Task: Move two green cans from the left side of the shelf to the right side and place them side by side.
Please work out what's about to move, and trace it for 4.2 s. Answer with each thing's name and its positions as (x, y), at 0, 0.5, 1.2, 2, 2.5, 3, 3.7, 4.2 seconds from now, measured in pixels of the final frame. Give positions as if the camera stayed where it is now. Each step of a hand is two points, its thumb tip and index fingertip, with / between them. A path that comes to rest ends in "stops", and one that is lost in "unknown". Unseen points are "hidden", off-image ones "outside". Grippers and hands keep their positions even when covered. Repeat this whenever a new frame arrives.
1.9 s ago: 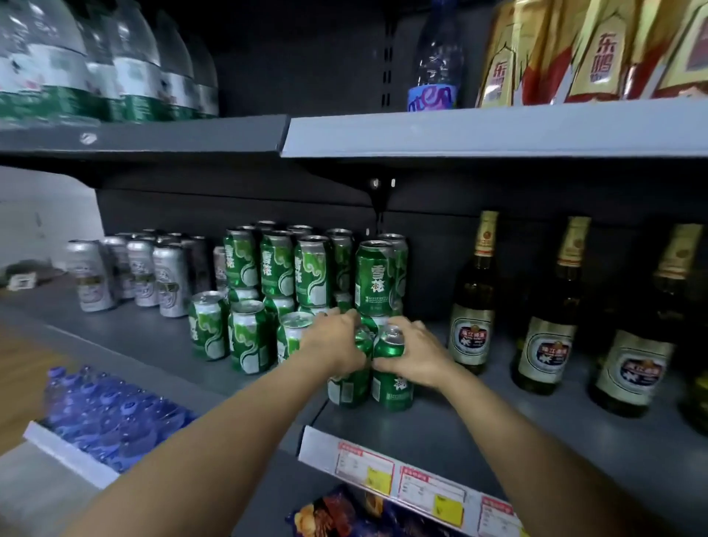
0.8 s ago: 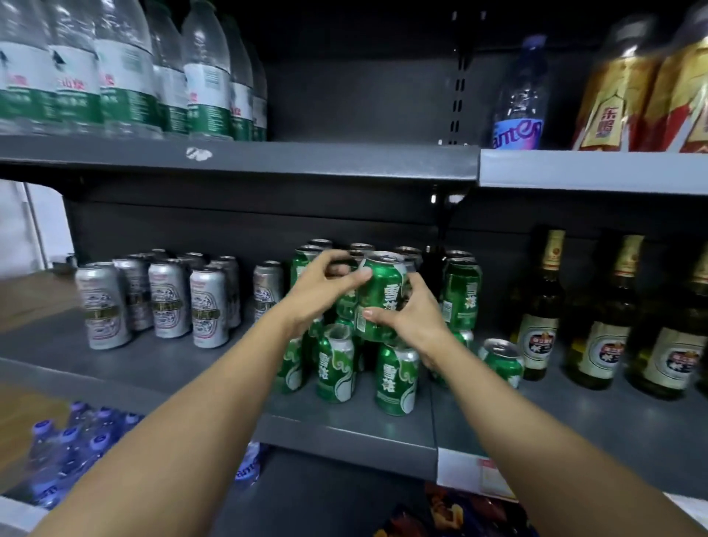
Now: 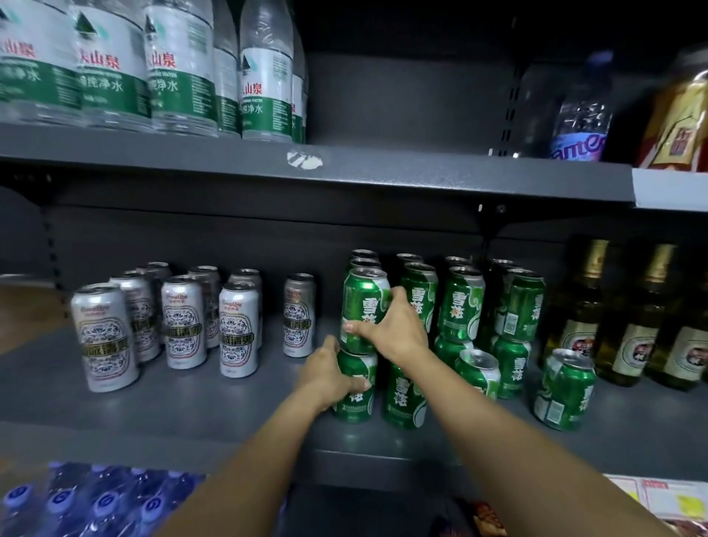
green beer can: (565, 390) (565, 390) (566, 389) (531, 321) (436, 318) (428, 317) stops
left hand: (370, 385)/(344, 356) (372, 387)/(345, 351) (484, 402)/(477, 332) (434, 391)/(398, 347) (432, 383)/(396, 349) (433, 381)/(393, 350) (430, 385)/(400, 360) (582, 436)/(574, 420)
right hand: (343, 323)/(383, 296) (338, 325)/(382, 292) (548, 393)/(588, 360) (501, 324)/(554, 312) (407, 314)/(456, 294) (414, 312)/(450, 297) (421, 306)/(459, 287) (601, 387)/(617, 380)

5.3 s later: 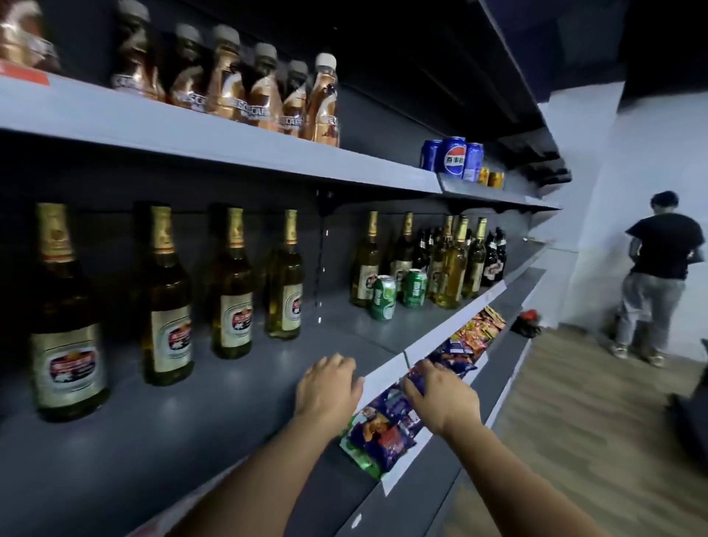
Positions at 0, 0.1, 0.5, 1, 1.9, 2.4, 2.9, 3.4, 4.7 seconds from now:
green beer can: (383, 298) (383, 298) (383, 298) (388, 299) (379, 311) (291, 392) hidden hidden hidden
green beer can: (414, 288) (414, 288) (414, 288) (417, 288) (400, 295) (308, 356) outside outside outside
left hand: (362, 370)/(355, 364) (366, 354)/(359, 349) (382, 313)/(376, 306) (407, 284)/(389, 257) (397, 297)/(378, 278) (315, 358)/(281, 342) unknown
right hand: (403, 371)/(416, 364) (404, 354)/(416, 348) (419, 302)/(427, 295) (414, 278)/(419, 262) (398, 285)/(398, 269) (316, 344)/(299, 307) unknown

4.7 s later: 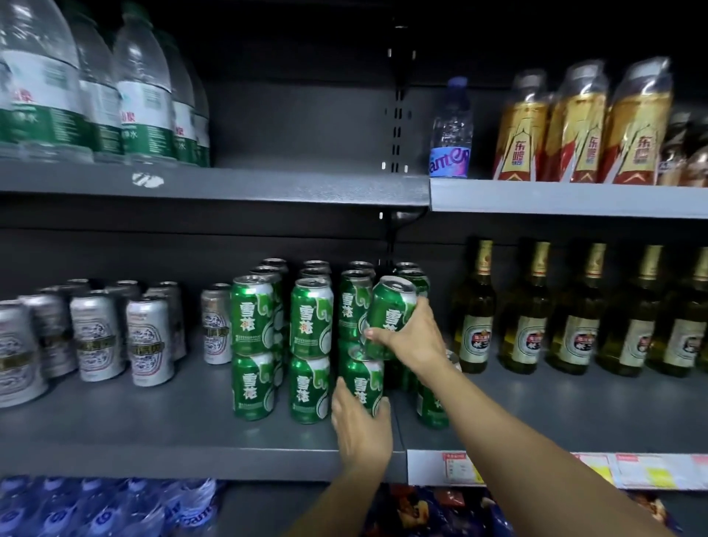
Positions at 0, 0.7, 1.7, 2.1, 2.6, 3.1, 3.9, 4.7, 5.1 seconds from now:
green beer can: (389, 317) (365, 318) (371, 320) stops
silver beer can: (16, 352) (16, 352) (16, 352) (16, 352) (25, 343) (104, 330) (207, 343) (199, 337) (199, 337)
silver beer can: (150, 341) (150, 341) (150, 341) (150, 341) (150, 341) (152, 337) (155, 332) (129, 333) (148, 335)
left hand: (382, 395)/(336, 375) (373, 389)/(342, 379) (340, 400)/(333, 392) (133, 384)/(113, 372) (48, 365)/outside (118, 367)/(94, 347) (174, 356)/(146, 335) (107, 339)/(71, 321) (118, 353)/(102, 328)
right hand: (363, 330)/(405, 305) (345, 328)/(384, 300) (425, 359)/(446, 339) (185, 385)/(196, 363) (155, 377)/(165, 364) (53, 373)/(119, 337) (187, 358)/(218, 340) (159, 339)/(182, 323) (145, 358)/(178, 333)

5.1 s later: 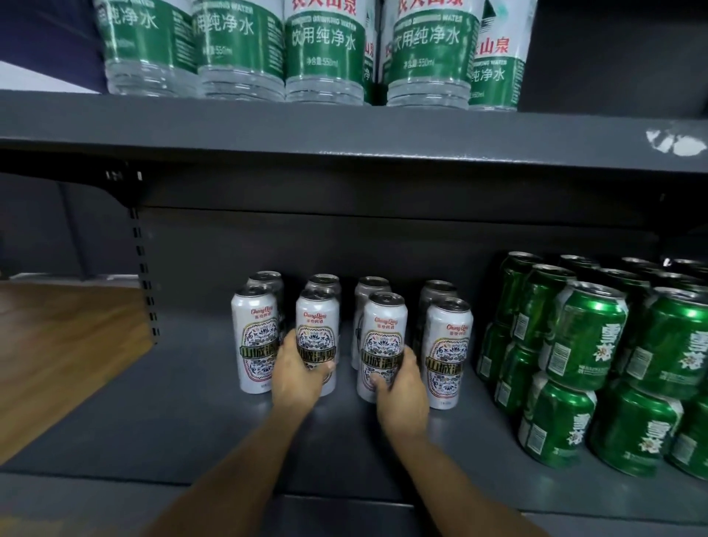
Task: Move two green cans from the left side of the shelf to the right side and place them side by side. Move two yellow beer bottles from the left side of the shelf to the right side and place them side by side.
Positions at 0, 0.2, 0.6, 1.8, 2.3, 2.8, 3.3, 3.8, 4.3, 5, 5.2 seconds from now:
silver beer can: (382, 347) (379, 345) (378, 344) (501, 403) hidden hidden hidden hidden hidden hidden hidden
left hand: (334, 365)/(304, 332) (313, 351)/(279, 338) (281, 355)/(240, 341) outside outside outside outside outside outside outside outside
right hand: (376, 374)/(403, 343) (377, 372)/(398, 340) (373, 380)/(404, 355) outside outside outside outside outside outside outside outside

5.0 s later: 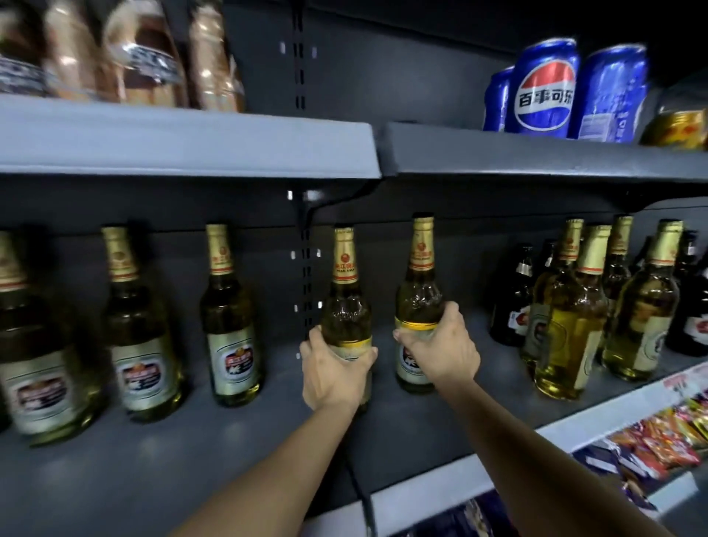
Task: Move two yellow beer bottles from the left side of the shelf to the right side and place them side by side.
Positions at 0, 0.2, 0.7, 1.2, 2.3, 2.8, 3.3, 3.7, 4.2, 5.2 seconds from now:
yellow beer bottle: (347, 327) (282, 347) outside outside outside outside stops
yellow beer bottle: (419, 313) (369, 332) (105, 414) outside outside outside stops
yellow beer bottle: (575, 321) (575, 321) (575, 321) (575, 321) (575, 321) (575, 321) (575, 321) (575, 321) (574, 315) (478, 315)
yellow beer bottle: (644, 308) (644, 308) (644, 308) (644, 308) (644, 308) (644, 308) (644, 308) (644, 308) (644, 308) (582, 309)
left hand: (374, 346)/(321, 327) (314, 371)/(255, 348) outside outside outside outside (262, 511)/(269, 436) (505, 423)/(486, 373) (607, 350)/(535, 308) (511, 342)/(460, 324)
right hand: (392, 331)/(435, 314) (337, 355)/(387, 332) (34, 459)/(139, 400) outside outside outside (378, 531)/(426, 488) (599, 436)/(626, 412) (649, 336)/(689, 317) (559, 335)/(587, 312)

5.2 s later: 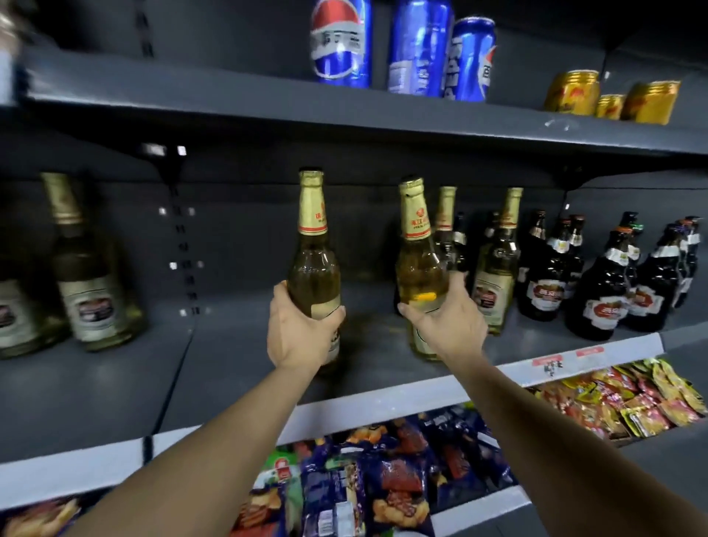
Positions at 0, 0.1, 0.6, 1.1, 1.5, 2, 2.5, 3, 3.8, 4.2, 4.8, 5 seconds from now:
yellow beer bottle: (315, 277) (263, 283) outside outside outside outside outside outside hidden hidden hidden hidden
yellow beer bottle: (424, 277) (374, 279) (16, 285) outside outside outside outside outside hidden hidden hidden hidden
yellow beer bottle: (447, 249) (447, 249) (447, 249) (447, 249) (447, 249) (447, 249) (447, 249) (447, 249) (447, 249) (447, 249) (435, 271) (424, 274)
left hand: (341, 305)/(296, 284) (303, 309)/(258, 289) outside outside outside outside outside outside (282, 364)/(281, 319) (395, 315)/(375, 276) (456, 298)/(424, 280) (444, 300)/(412, 281)
right hand: (397, 302)/(436, 281) (357, 306)/(397, 279) outside/(57, 284) outside outside outside outside outside (382, 370)/(414, 352) (473, 306)/(496, 298) (475, 269)/(521, 259) (474, 271)/(513, 268)

